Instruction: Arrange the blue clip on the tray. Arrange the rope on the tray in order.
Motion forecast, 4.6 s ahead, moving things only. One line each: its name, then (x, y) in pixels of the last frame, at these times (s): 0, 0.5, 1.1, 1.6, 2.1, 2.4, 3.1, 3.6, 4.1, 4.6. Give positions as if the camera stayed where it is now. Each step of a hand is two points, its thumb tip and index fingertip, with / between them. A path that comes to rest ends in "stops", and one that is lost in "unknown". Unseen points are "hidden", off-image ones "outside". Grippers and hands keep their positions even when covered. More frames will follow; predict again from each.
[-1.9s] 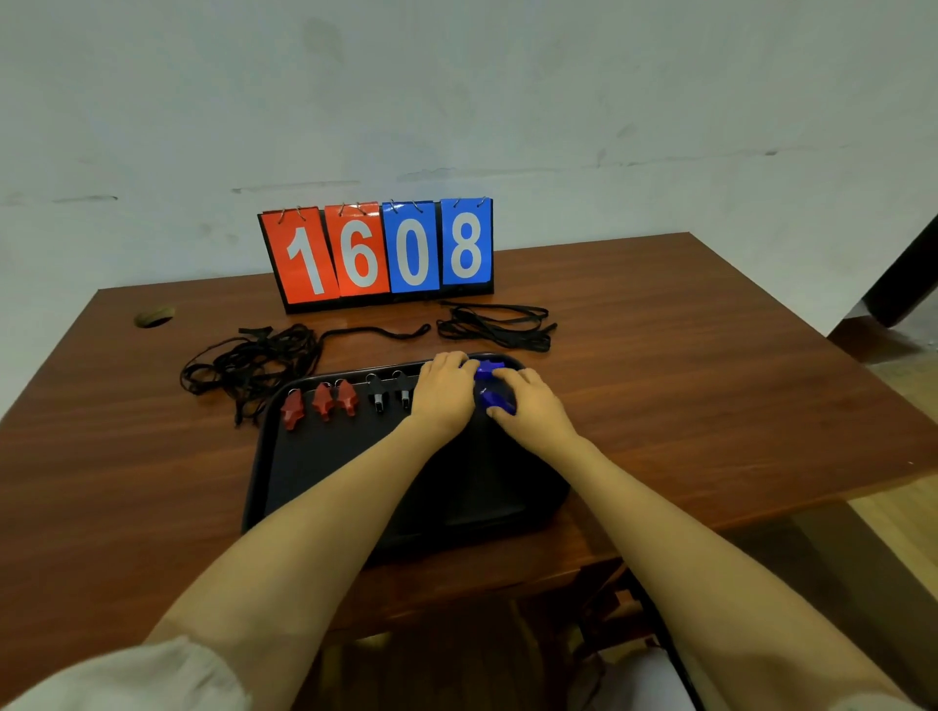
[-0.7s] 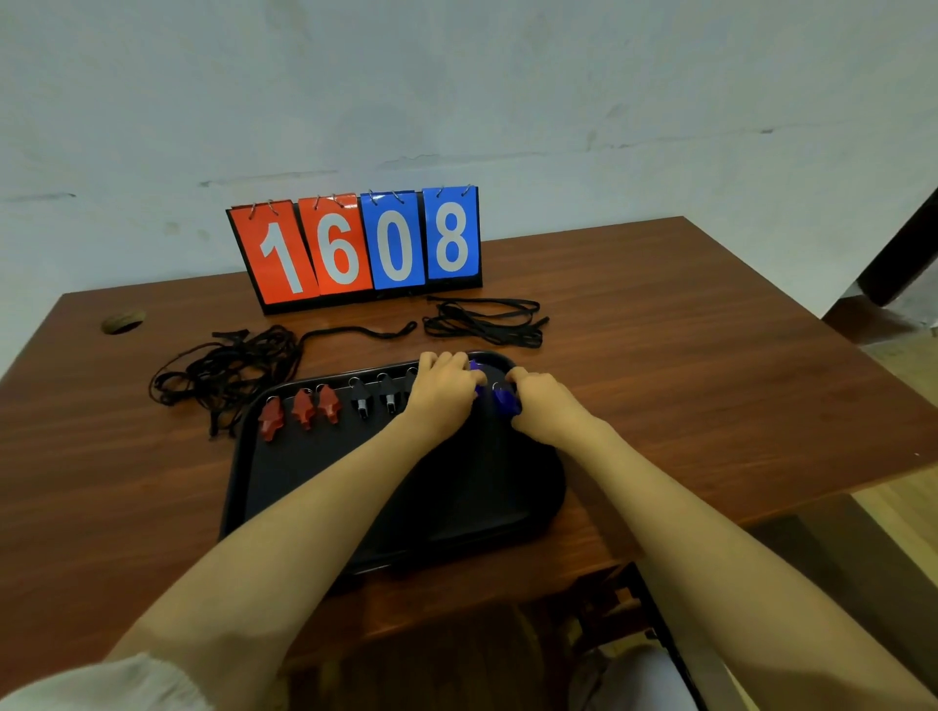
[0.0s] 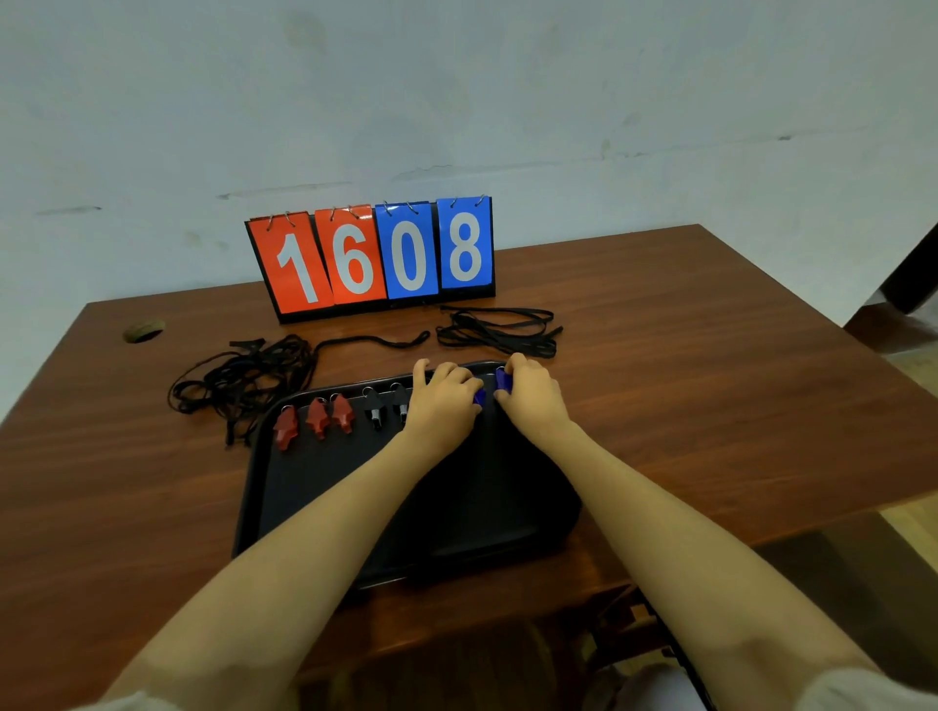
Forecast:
black lanyard rope: (501, 318) (501, 318) (501, 318) (512, 319) (499, 325) (526, 281) (396, 173) (343, 231) (378, 416) (414, 477)
left hand: (478, 402)/(481, 376) (469, 400)/(475, 374) (445, 329)/(447, 312) (443, 345)/(451, 335) (446, 328)/(445, 310) (479, 258)/(475, 240) outside (217, 217)/(233, 217) (204, 443)/(229, 431) (248, 500)/(248, 515)
right hand: (496, 390)/(506, 372) (494, 391)/(504, 366) (482, 327)/(475, 311) (452, 307)/(460, 298) (485, 278)/(485, 287) (523, 177)/(511, 166) outside (447, 211)/(446, 231) (524, 387)/(525, 405) (566, 437)/(568, 456)

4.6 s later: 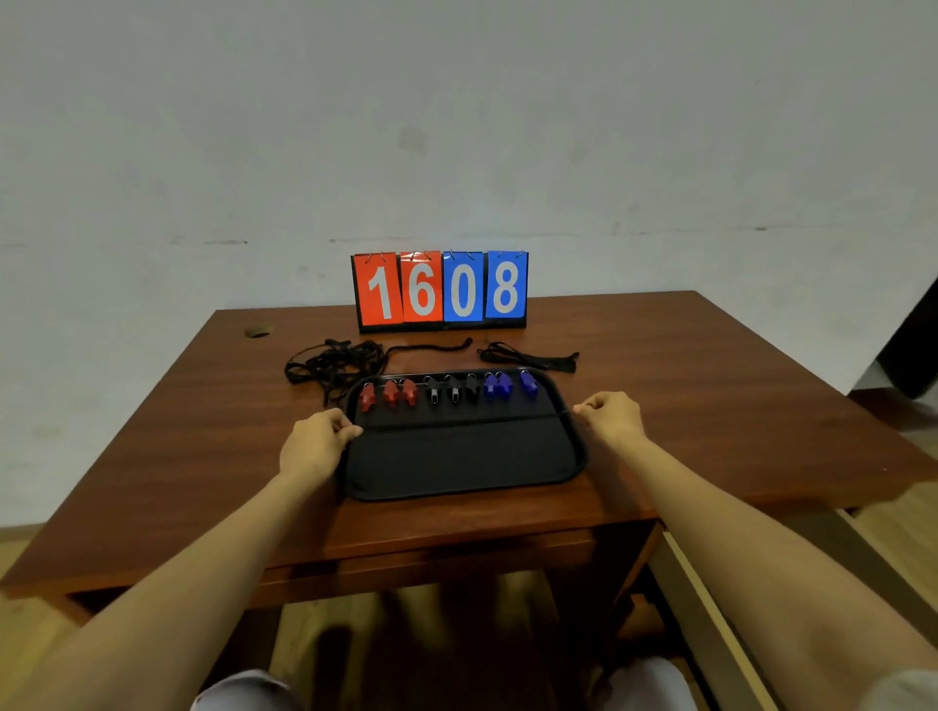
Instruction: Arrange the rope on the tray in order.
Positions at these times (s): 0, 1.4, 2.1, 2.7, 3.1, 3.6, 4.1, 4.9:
black lanyard rope: (466, 422) (465, 451) stops
black lanyard rope: hidden hidden hidden hidden hidden (498, 357) (524, 335) (501, 136)
left hand: (353, 423)/(350, 435) (350, 459)/(348, 447) (476, 404)/(481, 381) (490, 387)/(496, 370) (495, 366)/(491, 355) (482, 354)/(482, 344) (495, 336)/(486, 322) (485, 140)/(489, 154)
right hand: (577, 405)/(578, 419) (577, 431)/(590, 429) (516, 389)/(512, 366) (512, 392)/(504, 370) (522, 355)/(516, 344) (482, 333)/(492, 338) (511, 289)/(509, 292) (623, 92)/(605, 89)

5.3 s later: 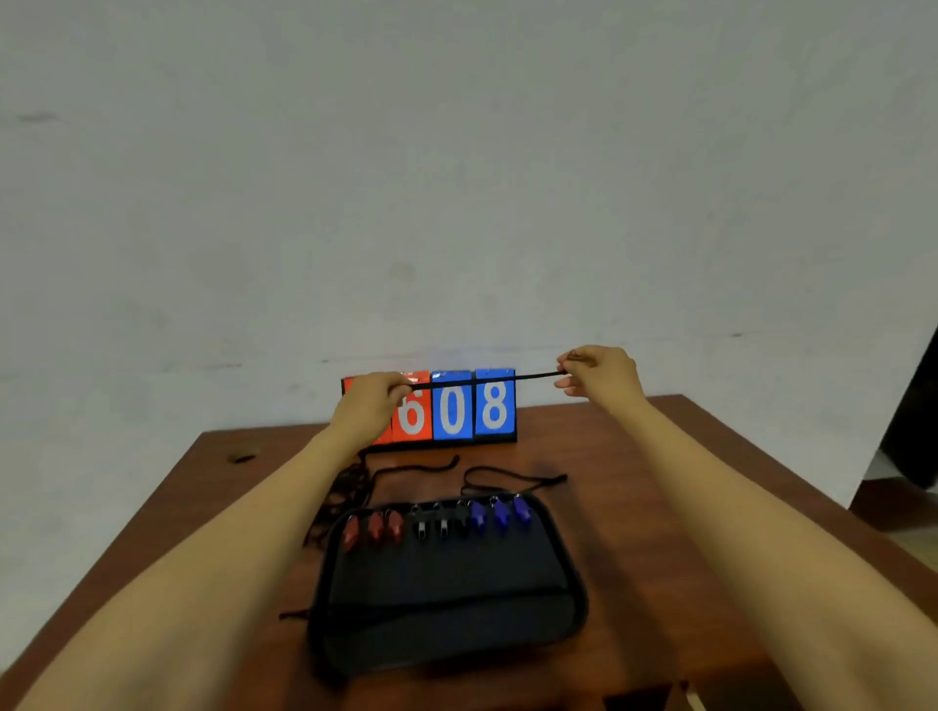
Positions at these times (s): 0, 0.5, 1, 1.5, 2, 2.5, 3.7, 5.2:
black lanyard rope: (476, 380) (454, 537) (457, 586) (456, 588) (454, 593) (447, 593) stops
black lanyard rope: (509, 481) (509, 481) (509, 481) (509, 481) (509, 481) (509, 481) (498, 474) (492, 370)
left hand: (405, 382)/(408, 388) (350, 541)/(349, 546) (349, 584)/(351, 589) (348, 581)/(352, 575) (358, 599)/(357, 591) (423, 597)/(415, 580) (463, 466)/(466, 473) (476, 336)/(487, 337)
right hand: (572, 365)/(562, 365) (562, 527)/(552, 533) (580, 561)/(577, 569) (565, 576)/(565, 555) (564, 575)/(553, 564) (539, 563)/(531, 549) (547, 463)/(539, 466) (480, 403)/(477, 387)

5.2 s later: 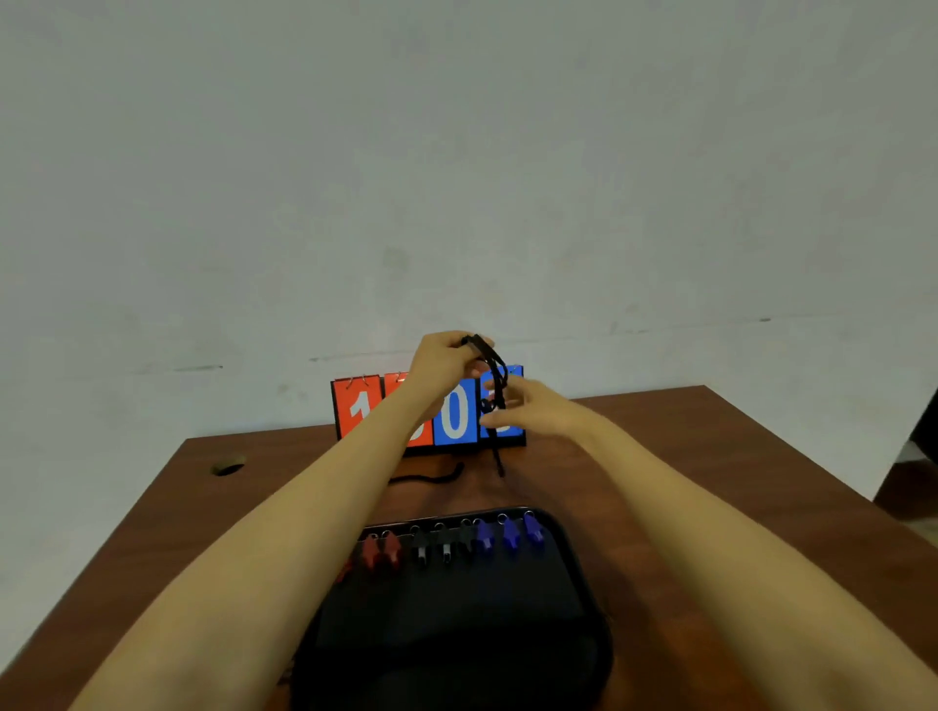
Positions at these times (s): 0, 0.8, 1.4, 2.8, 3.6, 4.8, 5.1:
black lanyard rope: (497, 384) (456, 454) (382, 421) (445, 574) (451, 644) hidden hidden
left hand: (478, 345)/(491, 345) (389, 524)/(400, 441) (378, 383)/(396, 400) (296, 603)/(312, 597) (306, 642)/(310, 638) (307, 565)/(307, 547) (264, 522)/(252, 503)
right hand: (484, 422)/(480, 401) (490, 372)/(466, 373) (460, 372)/(464, 374) (600, 526)/(587, 534) (600, 605)/(594, 618) (386, 543)/(384, 524) (334, 500)/(326, 484)

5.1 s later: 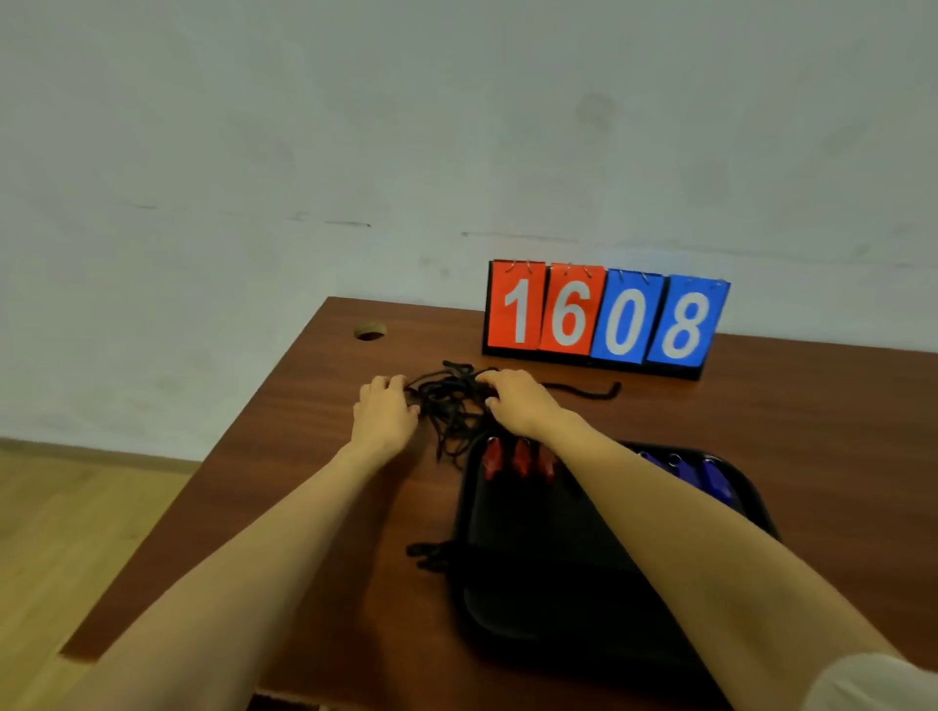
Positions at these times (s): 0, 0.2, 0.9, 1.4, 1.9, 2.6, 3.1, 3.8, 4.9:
black lanyard rope: hidden (456, 397) (438, 352) (411, 290) (440, 297) (524, 189) (640, 369) (623, 547) (618, 564)
left hand: (416, 401)/(402, 377) (420, 381)/(406, 363) (430, 306)/(439, 327) (393, 296)/(402, 312) (456, 242)/(473, 258) (392, 250)/(409, 271) (516, 393)/(519, 406) (469, 522)/(478, 523) (507, 573)/(496, 539)
right hand: (489, 395)/(478, 376) (485, 403)/(473, 386) (431, 348)/(431, 338) (512, 247)/(498, 250) (485, 202)/(464, 211) (776, 51)/(732, 70) (890, 348)/(869, 367) (840, 598)/(850, 622) (802, 622)/(768, 585)

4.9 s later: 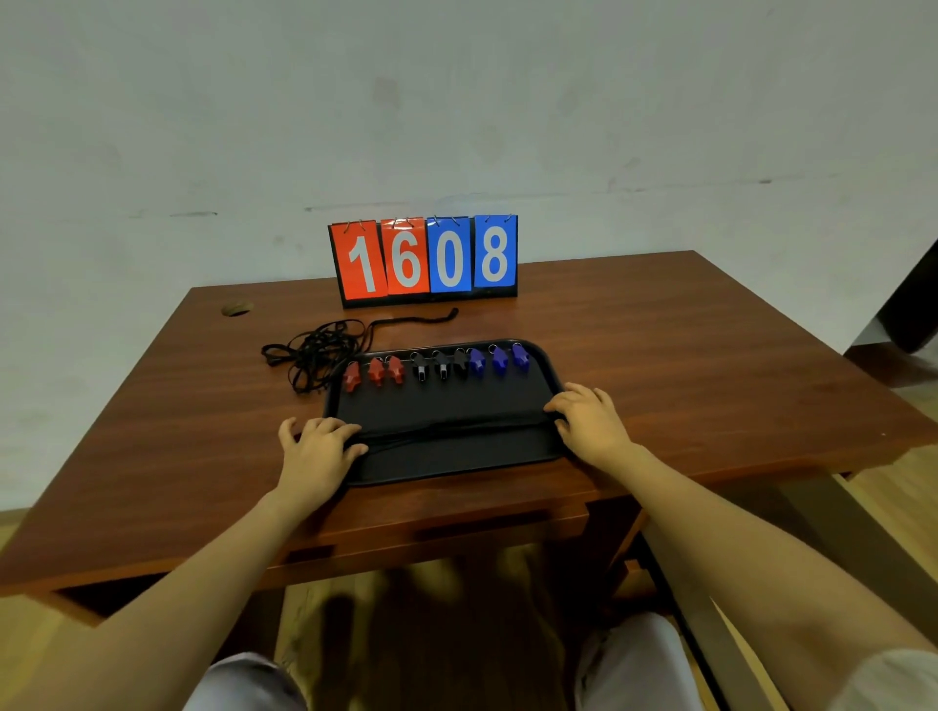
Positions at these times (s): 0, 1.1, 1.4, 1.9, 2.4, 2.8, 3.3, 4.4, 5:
black lanyard rope: (454, 424) (430, 434) stops
black lanyard rope: hidden hidden (319, 346) (316, 334) (271, 234) (231, 171) (289, 190) (286, 254) (321, 168)
left hand: (363, 439)/(356, 423) (304, 360)/(299, 352) (305, 360)/(300, 345) (300, 363)/(298, 354) (257, 214)/(266, 207) (207, 192)/(227, 192) (288, 195)/(302, 203) (248, 266)/(218, 264) (312, 138)/(319, 139)
right hand: (560, 416)/(544, 403) (361, 350)/(356, 336) (339, 329)/(322, 317) (327, 298)/(322, 304) (264, 183)/(246, 189) (243, 66)/(225, 63) (251, 98)/(238, 116) (343, 229)/(340, 242) (307, 63)/(305, 78)

